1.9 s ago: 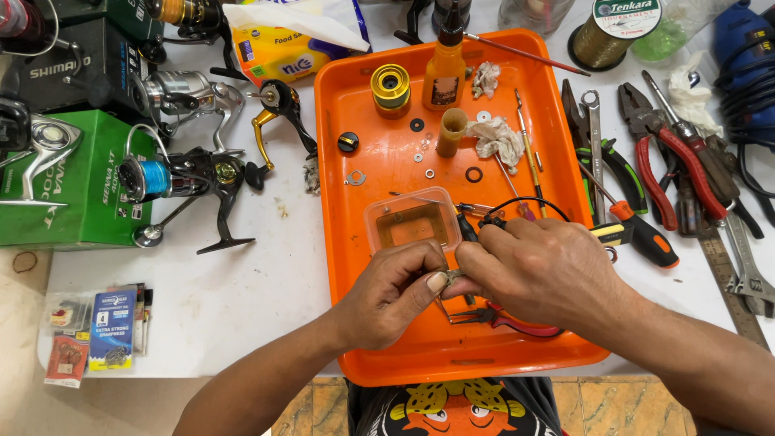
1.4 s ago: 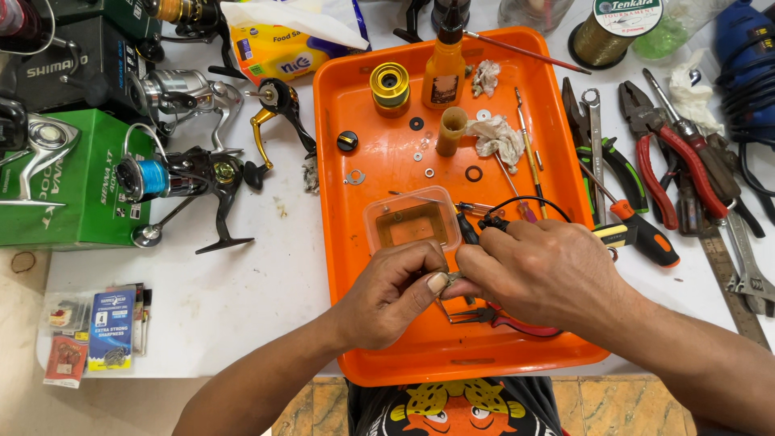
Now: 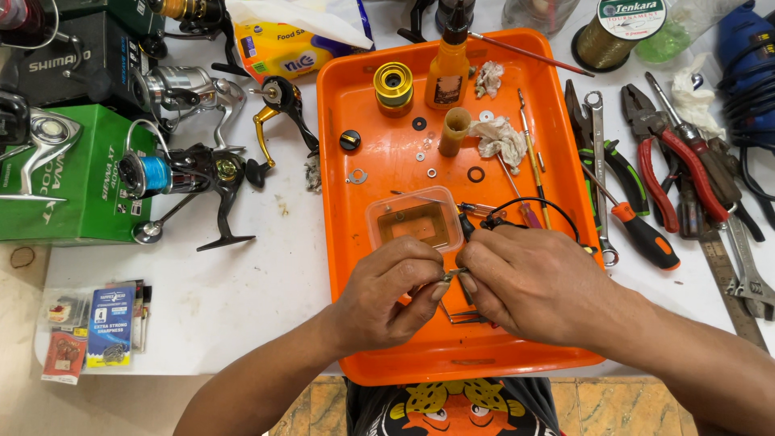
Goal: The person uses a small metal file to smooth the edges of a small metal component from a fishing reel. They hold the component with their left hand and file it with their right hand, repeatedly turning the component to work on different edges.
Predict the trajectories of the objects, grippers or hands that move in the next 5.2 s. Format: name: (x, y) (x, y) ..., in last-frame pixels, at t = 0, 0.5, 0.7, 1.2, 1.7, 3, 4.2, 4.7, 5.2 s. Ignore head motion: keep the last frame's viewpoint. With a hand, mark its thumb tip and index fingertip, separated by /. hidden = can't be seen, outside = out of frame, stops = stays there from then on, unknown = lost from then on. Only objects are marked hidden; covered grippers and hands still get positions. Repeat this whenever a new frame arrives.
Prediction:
small metal reel component: (448, 276) (450, 274) (453, 278) (457, 286) (448, 271) (452, 280) (450, 282) (455, 293) (454, 292)
small metal file with yellow and black handle: (463, 270) (462, 270) (465, 276) (473, 281) (462, 265) hidden (580, 230) (471, 286) (579, 228)
left hand: (440, 284)/(439, 281) (443, 283)/(441, 278) (444, 287)/(440, 282) (447, 289)/(445, 284) (443, 279)/(438, 269) (447, 284)/(455, 279) (445, 287)/(456, 278) (449, 298)/(462, 288) (447, 298)/(457, 291)
right hand: (465, 275)/(482, 275) (468, 280)/(488, 275) (472, 281)/(494, 290) (466, 284)/(472, 282) (466, 272)/(461, 265) (465, 277)/(479, 291) (463, 282)/(483, 266) (474, 289)/(491, 290) (462, 295)/(484, 276)

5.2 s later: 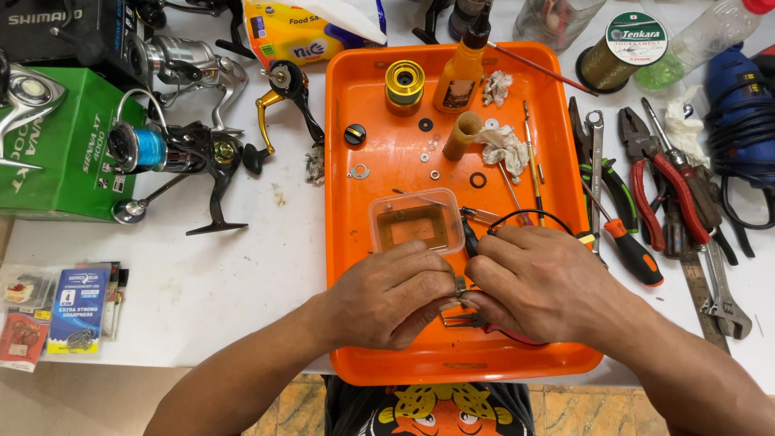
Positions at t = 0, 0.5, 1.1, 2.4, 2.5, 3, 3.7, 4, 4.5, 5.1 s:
small metal file with yellow and black handle: (584, 239) (579, 252) (584, 243) (592, 240) (591, 240) (486, 281) (473, 282) (472, 289) (470, 293) hidden
left hand: (454, 299)/(463, 293) (457, 307)/(463, 303) (453, 306)/(462, 299) (456, 293)/(463, 285) (455, 294)/(466, 286) (455, 294)/(461, 287) (449, 287)/(442, 285) stops
right hand: (464, 298)/(485, 280) (470, 301)/(482, 300) (465, 302)/(487, 286) (469, 290)/(475, 269) (468, 288)/(471, 268) (486, 293)/(491, 285) (484, 295)/(465, 283) (478, 298)/(462, 287) (476, 297)/(471, 288) (471, 292)/(476, 279)

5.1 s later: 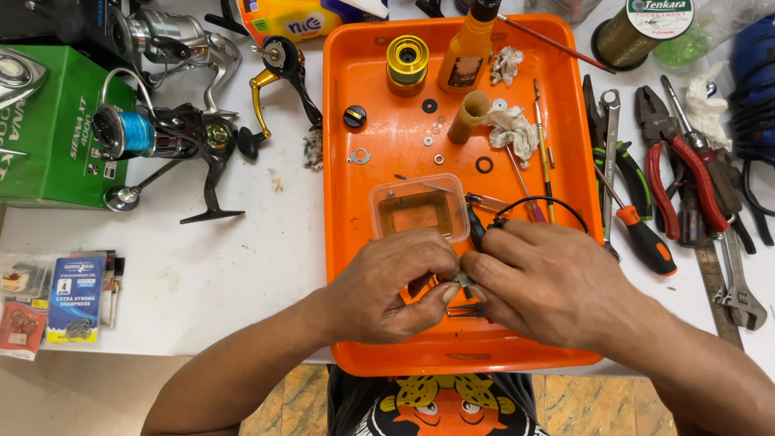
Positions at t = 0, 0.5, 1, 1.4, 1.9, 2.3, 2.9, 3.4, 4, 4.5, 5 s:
small metal reel component: (461, 279) (462, 276) (462, 275) (461, 274) (463, 276) (464, 276) (460, 268) (458, 267) (460, 258) (459, 254) (457, 251)
small metal file with yellow and black handle: hidden hidden hidden hidden (505, 262) (502, 265) (474, 266) hidden hidden hidden (496, 240)
left hand: (455, 284)/(451, 281) (454, 279)/(450, 279) (455, 279)/(451, 279) (455, 280)/(451, 280) (458, 284)/(450, 281) (456, 283)/(454, 279) (458, 275)/(446, 274) (457, 272)/(452, 269) (457, 261)/(455, 259) (458, 251)/(460, 253) (457, 253)/(453, 256)
right hand: (475, 283)/(481, 269) (477, 277)/(483, 265) (469, 278)/(489, 272) (469, 278)/(489, 283) (476, 278)/(472, 274) (474, 282)/(478, 282) (477, 278)/(498, 290) (476, 267)/(464, 246) (471, 273)/(458, 254) (474, 260)/(481, 265) (491, 251)/(471, 239)

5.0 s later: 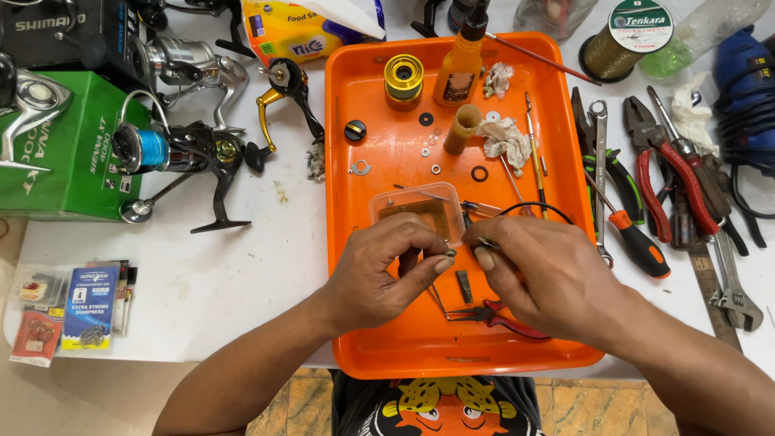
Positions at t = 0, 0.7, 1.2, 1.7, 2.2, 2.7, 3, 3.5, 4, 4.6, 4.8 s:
small metal file with yellow and black handle: (487, 242) (486, 258) (466, 262) (460, 269) (459, 269) (459, 267) (461, 271) (459, 266) stops
left hand: (449, 254)/(446, 258) (449, 266)/(452, 268) (440, 261)/(437, 259) (443, 271)/(446, 263) (444, 267)/(444, 265) stops
right hand: (482, 252)/(463, 241) (469, 266)/(464, 266) (469, 278)/(439, 216) (464, 283)/(430, 232) (464, 285)/(430, 231) (465, 278)/(427, 230) (466, 286)/(428, 229) (465, 275)/(426, 230) stops

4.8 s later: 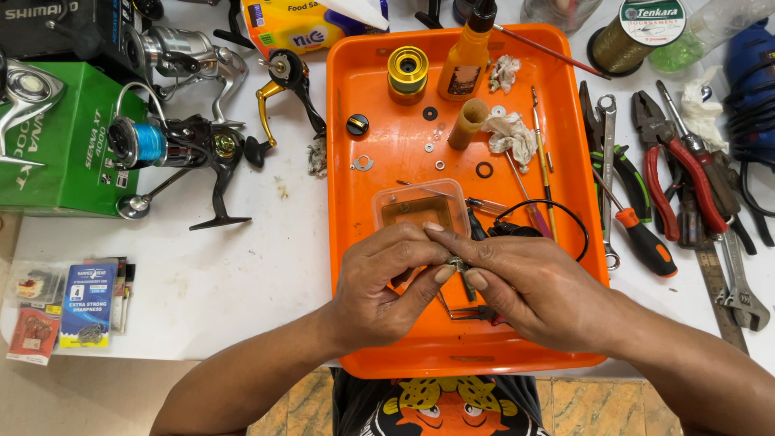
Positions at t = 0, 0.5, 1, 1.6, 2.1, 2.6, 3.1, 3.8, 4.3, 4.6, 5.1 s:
small metal file with yellow and black handle: (465, 266) (464, 263) (481, 241) (471, 254) (469, 257) (468, 256) (477, 259) (495, 257) (509, 255) (506, 255) (479, 262)
left hand: (450, 267)/(447, 267) (448, 266)/(446, 263) (447, 259)/(447, 253) (454, 264)/(450, 262) (458, 262)/(461, 262) (458, 262)/(464, 264) (456, 261)/(462, 263) (464, 267)/(471, 271) (465, 272)/(467, 274) (465, 270)/(466, 270) (457, 265)/(452, 260)
right hand: (472, 280)/(438, 229) (470, 279)/(438, 231) (495, 254)/(453, 203) (484, 263)/(486, 256) (483, 253)/(473, 262) (469, 259)/(466, 268) (492, 257)/(487, 276) (473, 251)/(483, 292) (480, 259)/(471, 261) (481, 266)/(473, 265) (488, 278)/(457, 224)

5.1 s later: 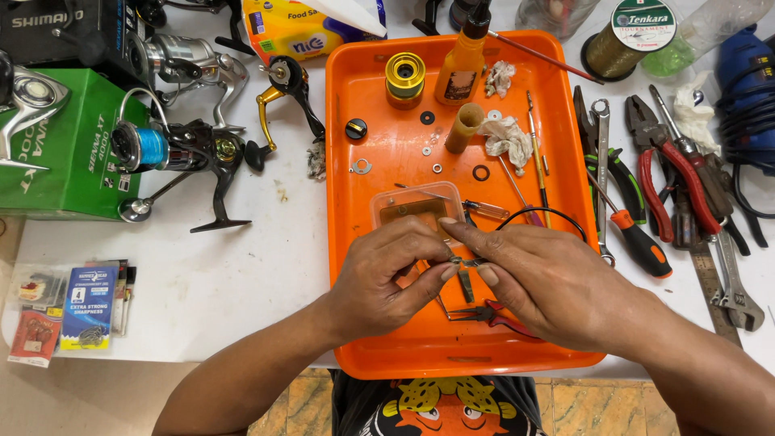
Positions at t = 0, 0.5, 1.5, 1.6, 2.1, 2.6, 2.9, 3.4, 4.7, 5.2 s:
small metal file with yellow and black handle: (475, 263) (472, 267) (601, 253) (607, 255) (490, 238) (468, 251) (467, 253) (467, 259) hidden hidden
left hand: (453, 265)/(448, 261) (451, 264)/(459, 257) (443, 253)/(443, 250) (443, 252)/(443, 250) (447, 254)/(449, 249) (450, 256)/(450, 254) (448, 257)/(450, 254) (448, 257)/(450, 256) (439, 251)/(445, 252) (442, 251)/(448, 250)
right hand: (484, 278)/(453, 225) (479, 280)/(443, 226) (469, 257)/(442, 220) (477, 253)/(445, 220) (489, 251)/(468, 206) (473, 263)/(443, 226) (475, 269)/(443, 230) (476, 270)/(433, 237) (468, 271)/(440, 230) (465, 271)/(434, 228)

